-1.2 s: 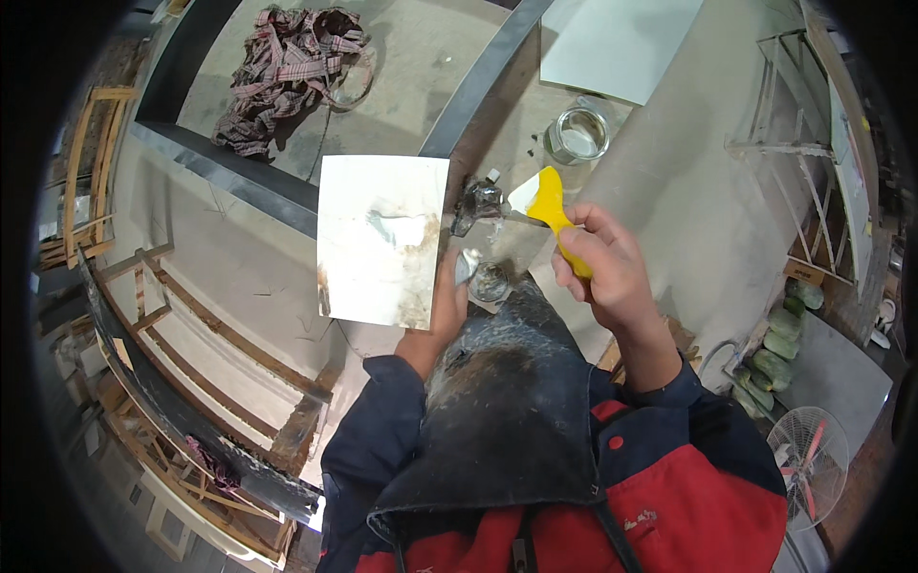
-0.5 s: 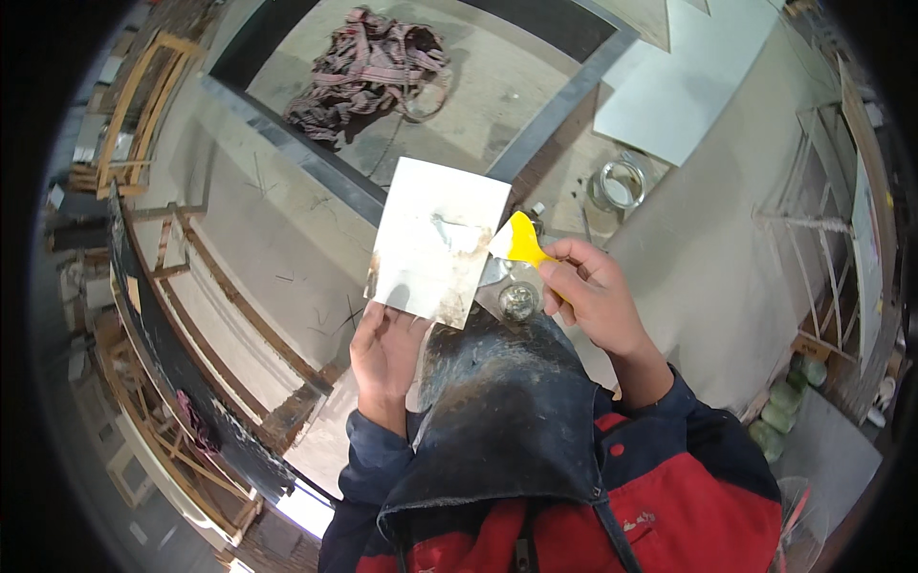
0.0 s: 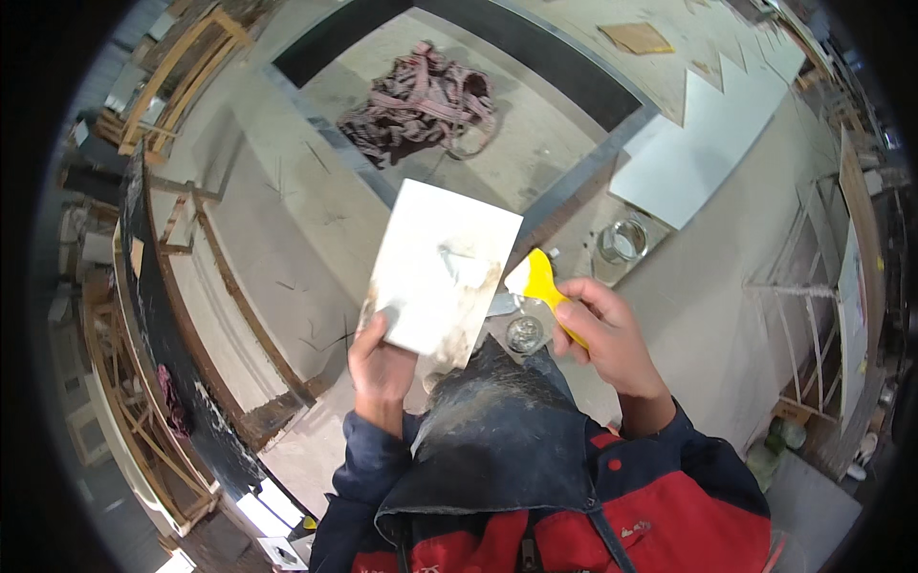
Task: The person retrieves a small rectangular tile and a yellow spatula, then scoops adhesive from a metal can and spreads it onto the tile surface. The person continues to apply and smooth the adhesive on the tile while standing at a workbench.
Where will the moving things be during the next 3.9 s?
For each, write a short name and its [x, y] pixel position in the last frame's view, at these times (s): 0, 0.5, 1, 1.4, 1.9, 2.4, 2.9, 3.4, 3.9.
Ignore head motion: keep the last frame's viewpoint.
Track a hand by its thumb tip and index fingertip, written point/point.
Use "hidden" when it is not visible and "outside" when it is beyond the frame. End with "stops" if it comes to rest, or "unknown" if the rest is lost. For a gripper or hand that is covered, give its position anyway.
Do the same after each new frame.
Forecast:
white rectangular tile: [440, 272] [291, 405] [293, 488] [286, 506] [272, 494] [266, 504] [259, 511] [269, 505] [269, 500]
yellow plastic spatula: [551, 294] [372, 415] [303, 476] [286, 504] [272, 487] [264, 493] [280, 496] [257, 498] [266, 495]
left hand: [378, 316]/[387, 281] [299, 466]/[283, 418] [313, 523]/[292, 490] [309, 533]/[287, 508] [300, 518]/[273, 495] [292, 522]/[266, 500] [292, 536]/[268, 519] [299, 532]/[275, 510] [302, 525]/[275, 506]
right hand: [562, 304]/[548, 301] [376, 422]/[377, 410] [300, 478]/[304, 469] [296, 509]/[286, 502] [284, 494]/[273, 486] [269, 498]/[260, 488] [277, 499]/[281, 491] [264, 503]/[256, 492] [274, 500]/[262, 490]

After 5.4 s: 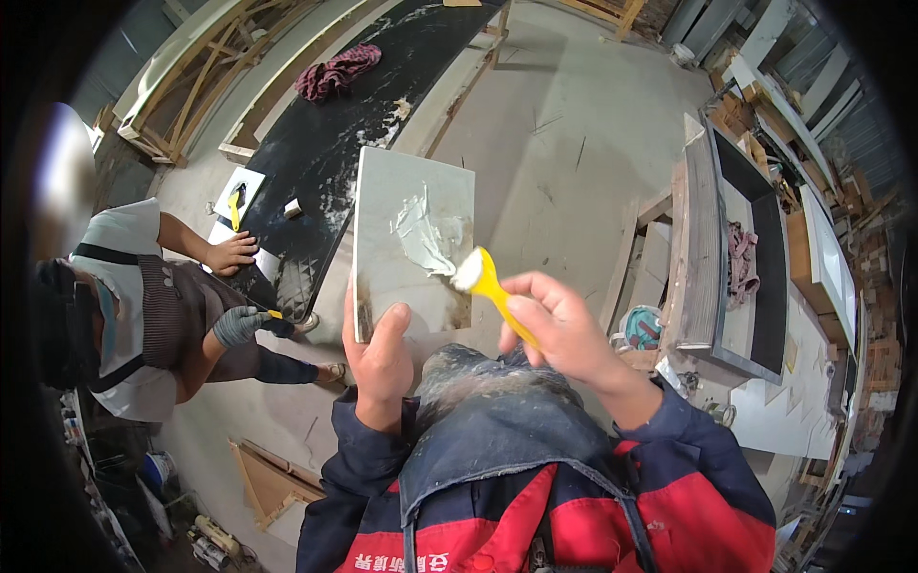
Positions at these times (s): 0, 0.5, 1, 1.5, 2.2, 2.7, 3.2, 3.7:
white rectangular tile: [415, 244] [445, 264] [437, 265] [424, 271] [410, 256] [395, 258] [381, 252] [407, 261]
yellow plastic spatula: [498, 294] [505, 275] [504, 314] [480, 283] [455, 239] [455, 229] [459, 288] [462, 295]
left hand: [401, 309]/[382, 256] [431, 330]/[408, 274] [429, 334]/[400, 283] [410, 334]/[394, 279] [408, 333]/[382, 279] [409, 327]/[373, 271] [380, 324]/[351, 272] [400, 334]/[370, 286]
right hand: [500, 299]/[489, 288] [517, 271]/[503, 279] [508, 294]/[495, 300] [500, 297]/[486, 274] [482, 286]/[469, 262] [487, 268]/[477, 240] [474, 284]/[463, 278] [475, 293]/[463, 290]

